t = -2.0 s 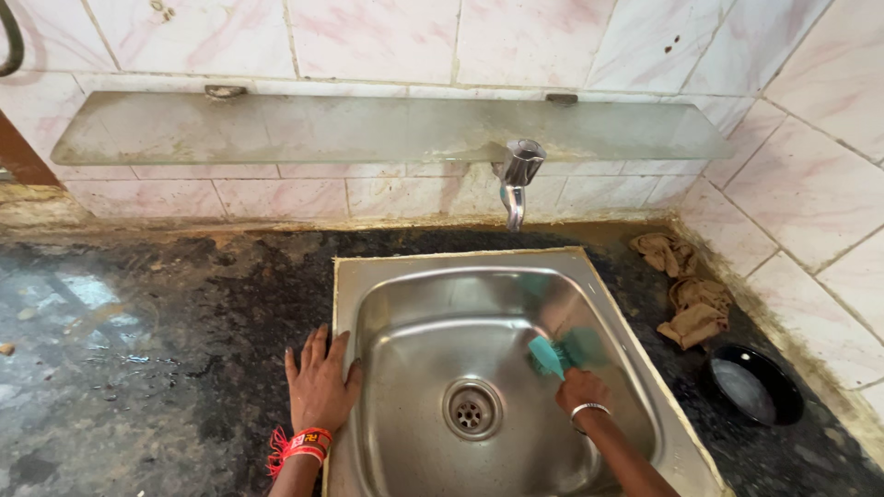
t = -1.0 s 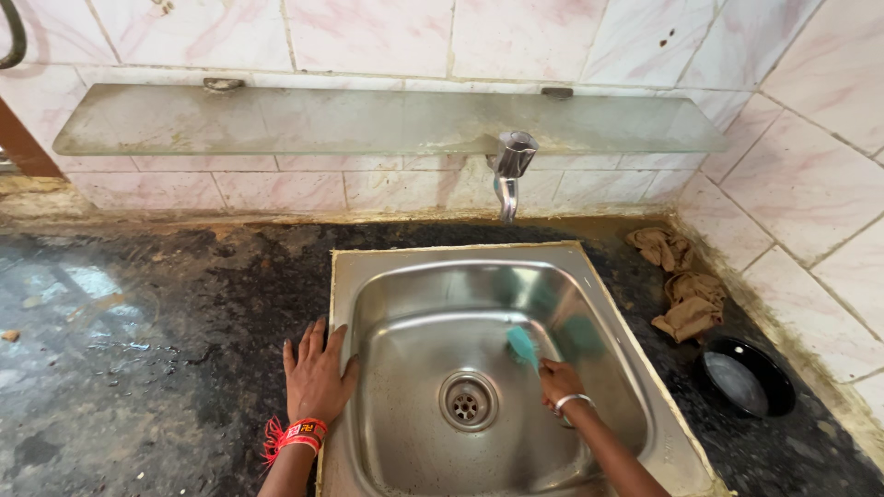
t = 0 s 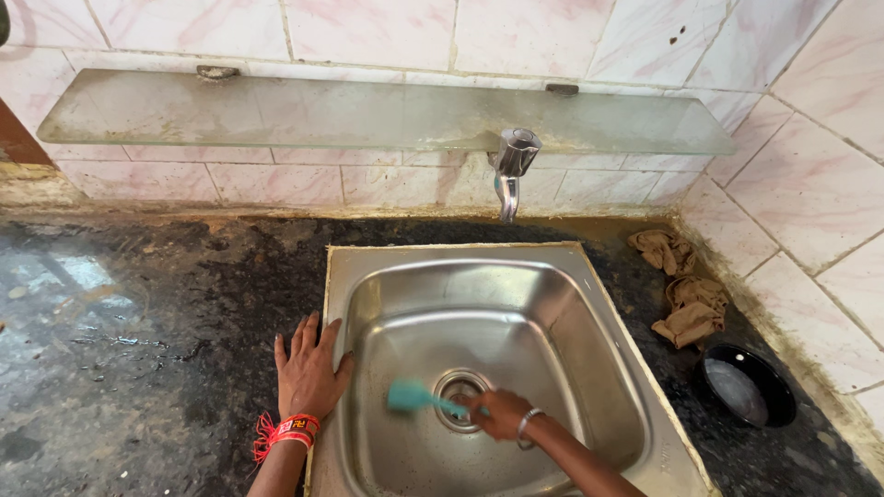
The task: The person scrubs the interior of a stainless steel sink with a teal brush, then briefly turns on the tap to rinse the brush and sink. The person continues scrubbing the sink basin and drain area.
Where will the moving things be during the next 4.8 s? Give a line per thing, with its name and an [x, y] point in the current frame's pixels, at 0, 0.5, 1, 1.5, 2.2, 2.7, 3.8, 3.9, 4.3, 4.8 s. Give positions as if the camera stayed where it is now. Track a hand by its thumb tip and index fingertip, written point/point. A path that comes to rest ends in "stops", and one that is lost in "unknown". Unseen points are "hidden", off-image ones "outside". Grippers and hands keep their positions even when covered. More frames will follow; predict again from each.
teal scrub brush: [437, 402] [466, 388] [543, 356] [487, 360] [400, 366] [461, 435] [496, 426] [518, 418] [467, 406] [495, 354]
right hand: [471, 416]/[470, 418] [492, 412]/[487, 408] [544, 377]/[544, 362] [506, 384]/[496, 368] [417, 386]/[411, 373] [496, 434]/[499, 434] [529, 429]/[518, 423] [548, 420]/[538, 412] [493, 415]/[483, 405] [507, 375]/[499, 361]

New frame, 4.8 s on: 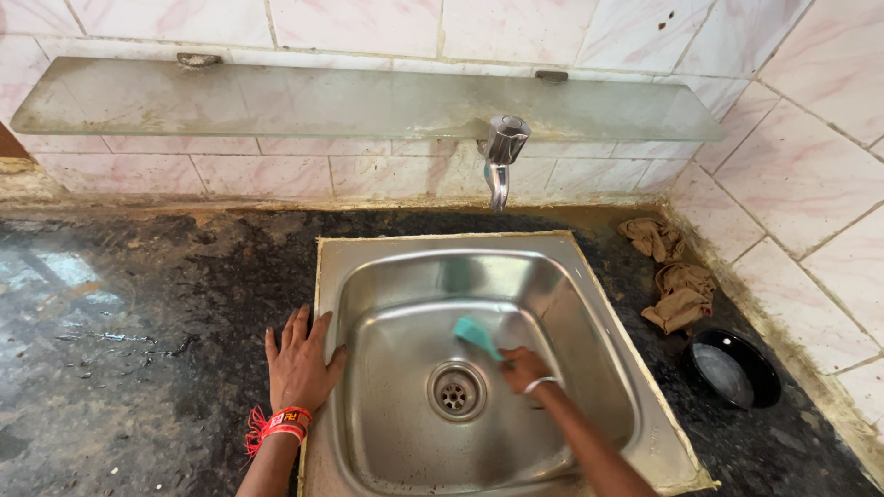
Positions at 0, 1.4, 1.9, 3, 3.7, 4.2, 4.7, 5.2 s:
teal scrub brush: [489, 345] [477, 348] [494, 351] [423, 342] [457, 382] [501, 341] [498, 366] [485, 416]
left hand: [341, 352]/[324, 314] [345, 353]/[328, 313] [344, 355]/[326, 316] [424, 353]/[430, 385] [447, 379]/[429, 400] [499, 349]/[482, 357] [477, 382]/[473, 382] [477, 419]/[461, 412]
right hand: [501, 366]/[493, 352] [482, 366]/[487, 353] [505, 368]/[505, 356] [429, 382]/[456, 336] [603, 367]/[601, 332] [597, 361]/[601, 331] stops

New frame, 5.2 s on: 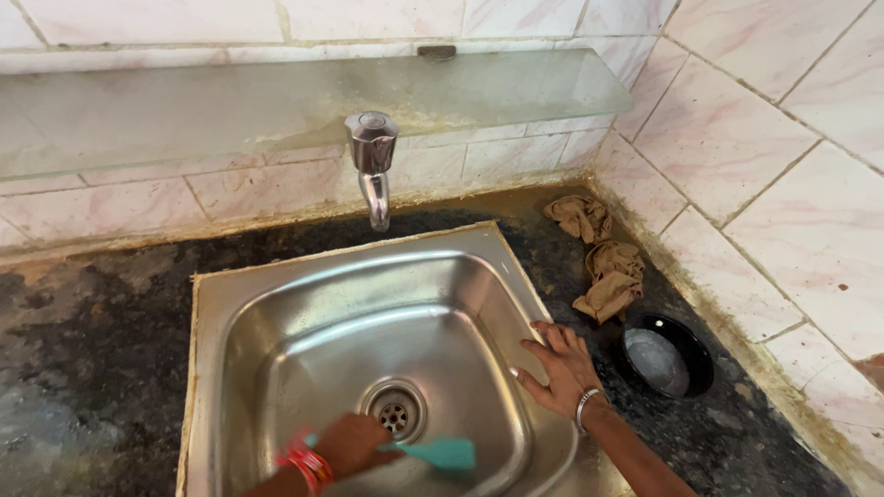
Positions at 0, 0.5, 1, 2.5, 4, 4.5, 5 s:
teal scrub brush: [412, 450] [405, 477] [381, 479] [384, 371] outside outside outside
left hand: [401, 457]/[385, 449] [396, 486]/[369, 476] [373, 485]/[355, 468] [388, 391]/[397, 387] [264, 433]/[249, 406] [248, 452]/[229, 402] [247, 452]/[226, 407]
right hand: [517, 373]/[524, 344] [518, 371]/[525, 343] [519, 371]/[526, 346] [415, 402]/[410, 380] outside/[398, 489] outside/[431, 496] outside

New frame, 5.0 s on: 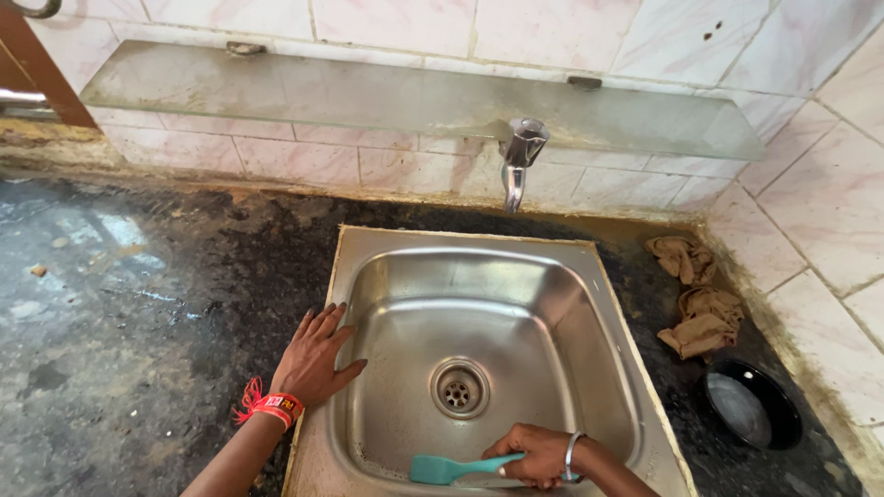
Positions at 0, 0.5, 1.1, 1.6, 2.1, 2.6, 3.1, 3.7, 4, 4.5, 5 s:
teal scrub brush: [474, 467] [418, 379] [421, 449] [425, 349] [451, 355] [450, 357] [440, 356] [443, 334] [400, 340] [508, 334] [445, 357]
right hand: [504, 473]/[484, 461] [444, 400]/[437, 389] [460, 454]/[440, 442] [445, 372]/[438, 361] [483, 383]/[469, 368] [476, 378]/[468, 365] [467, 381]/[461, 368] [453, 356]/[451, 338] [413, 359]/[411, 346] [515, 352]/[517, 337] [454, 382]/[454, 366]

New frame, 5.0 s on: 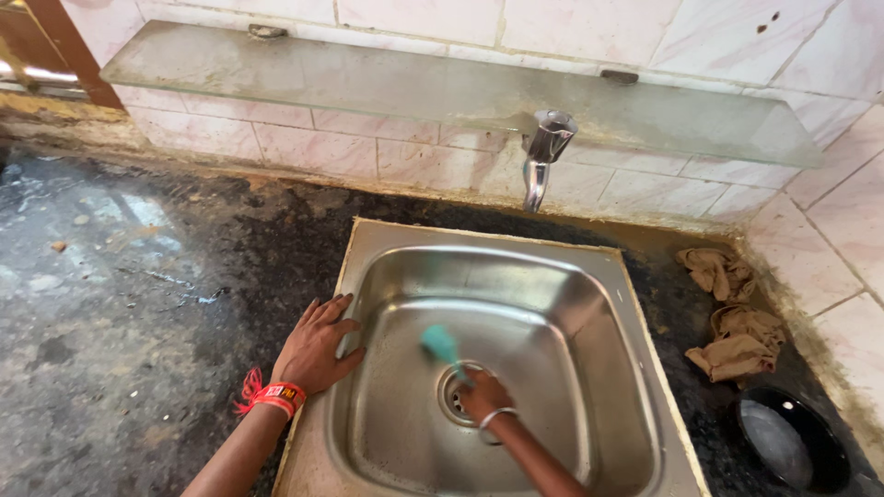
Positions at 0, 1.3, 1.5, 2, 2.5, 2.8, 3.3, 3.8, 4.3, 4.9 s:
teal scrub brush: [454, 362] [408, 378] [447, 455] [439, 387] [500, 362] [468, 377] [456, 349] [480, 328] [497, 305] [498, 294]
left hand: [361, 350]/[360, 325] [357, 350]/[358, 323] [357, 351]/[358, 324] [356, 350]/[357, 325] [357, 352]/[359, 324] [376, 359]/[372, 324] [472, 323]/[472, 325] [500, 296]/[502, 299] [511, 288]/[512, 282] [524, 279]/[518, 269]
right hand: [463, 389]/[464, 372] [429, 390]/[419, 385] [482, 456]/[462, 445] [474, 403]/[460, 392] [517, 376]/[504, 356] [486, 366]/[482, 359] [567, 194]/[589, 165] [530, 148]/[526, 138] [529, 212]/[522, 201] [546, 244]/[538, 249]

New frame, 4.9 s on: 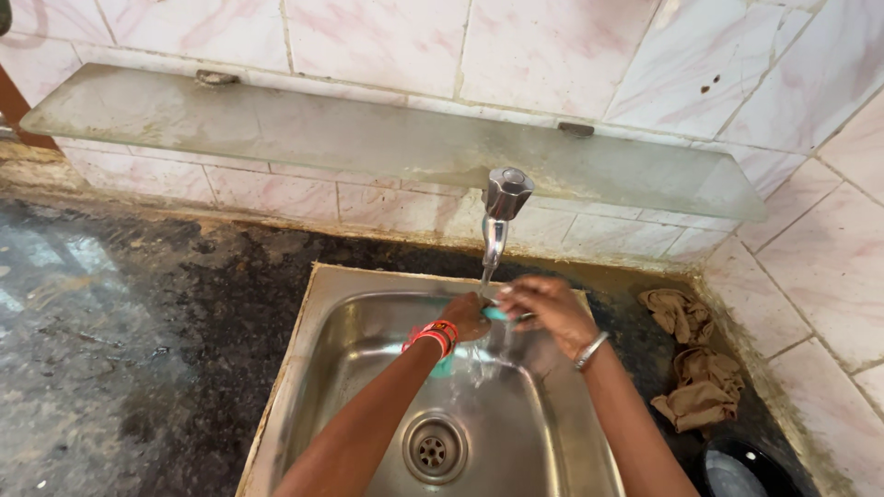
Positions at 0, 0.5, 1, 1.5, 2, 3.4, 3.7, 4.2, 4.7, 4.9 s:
teal scrub brush: [464, 338] [379, 369] [357, 372] [377, 380] [381, 390] [423, 420] [415, 415] [406, 427] [400, 456] [470, 414]
left hand: [490, 322]/[484, 311] [394, 342]/[403, 334] [369, 342]/[380, 336] [389, 353]/[399, 346] [394, 361]/[405, 356] [438, 394]/[451, 389] [428, 394]/[445, 389] [420, 411]/[428, 395] [451, 484]/[446, 453] [419, 442]/[418, 385]
right hand: [510, 293]/[502, 298] [469, 276]/[464, 281] [393, 395]/[385, 409] [470, 266]/[471, 269] [524, 343]/[511, 322] [484, 201]/[500, 170] [484, 181]/[514, 194] [487, 319]/[488, 348] [455, 481]/[446, 458] [501, 454]/[501, 435]

